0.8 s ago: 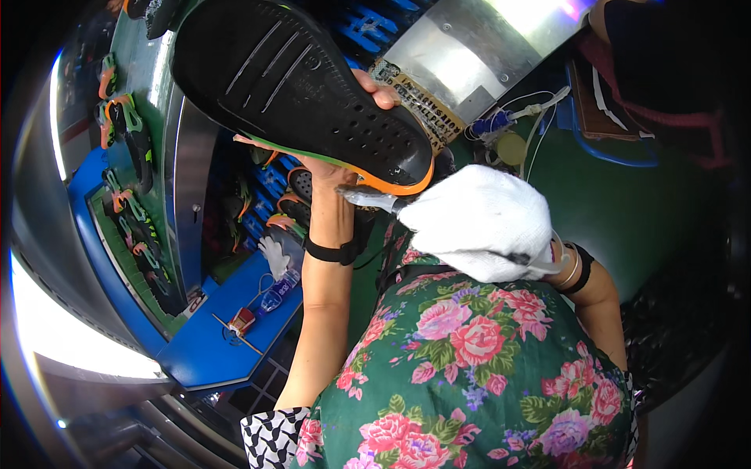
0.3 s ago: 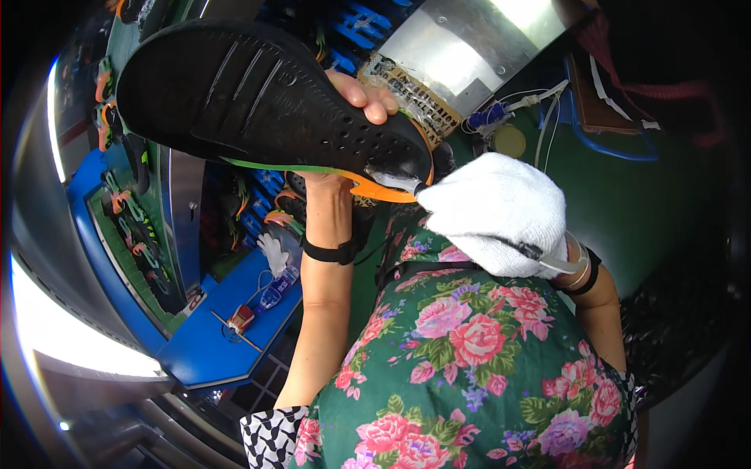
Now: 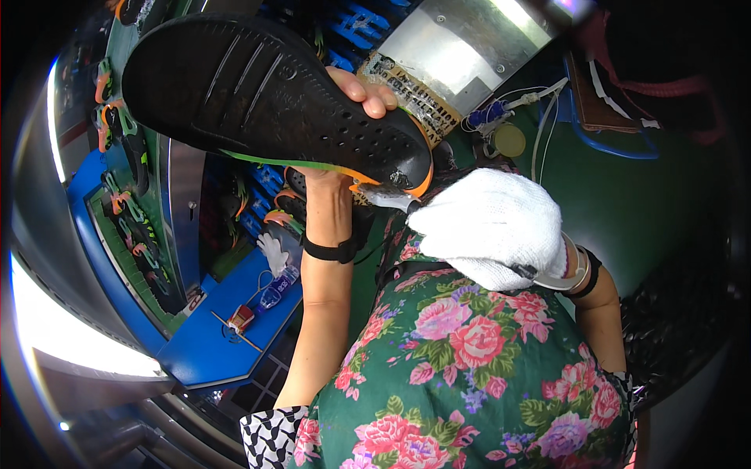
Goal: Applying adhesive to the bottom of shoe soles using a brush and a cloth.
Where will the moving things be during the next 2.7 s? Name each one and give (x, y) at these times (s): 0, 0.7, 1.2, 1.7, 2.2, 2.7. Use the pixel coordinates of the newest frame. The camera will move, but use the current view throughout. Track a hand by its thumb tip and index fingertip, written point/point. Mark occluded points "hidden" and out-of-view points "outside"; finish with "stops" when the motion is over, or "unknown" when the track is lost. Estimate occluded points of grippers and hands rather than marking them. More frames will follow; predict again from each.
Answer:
black shoe sole with orange and green trim: (279, 100) (307, 89) (365, 80) (410, 72) (431, 80) (411, 98)
adhesive brush with tube: (418, 208) (428, 206) (420, 178) (408, 203) (407, 163) (437, 69)
left hand: (267, 136)/(349, 92) (289, 117)/(367, 90) (273, 63)/(409, 42) (327, 33)/(433, 60) (390, 36)/(430, 62) (386, 78)/(426, 78)
right hand: (441, 241)/(429, 241) (454, 221)/(449, 215) (444, 215)/(426, 209) (450, 228)/(431, 229) (440, 192)/(425, 196) (453, 78)/(444, 70)

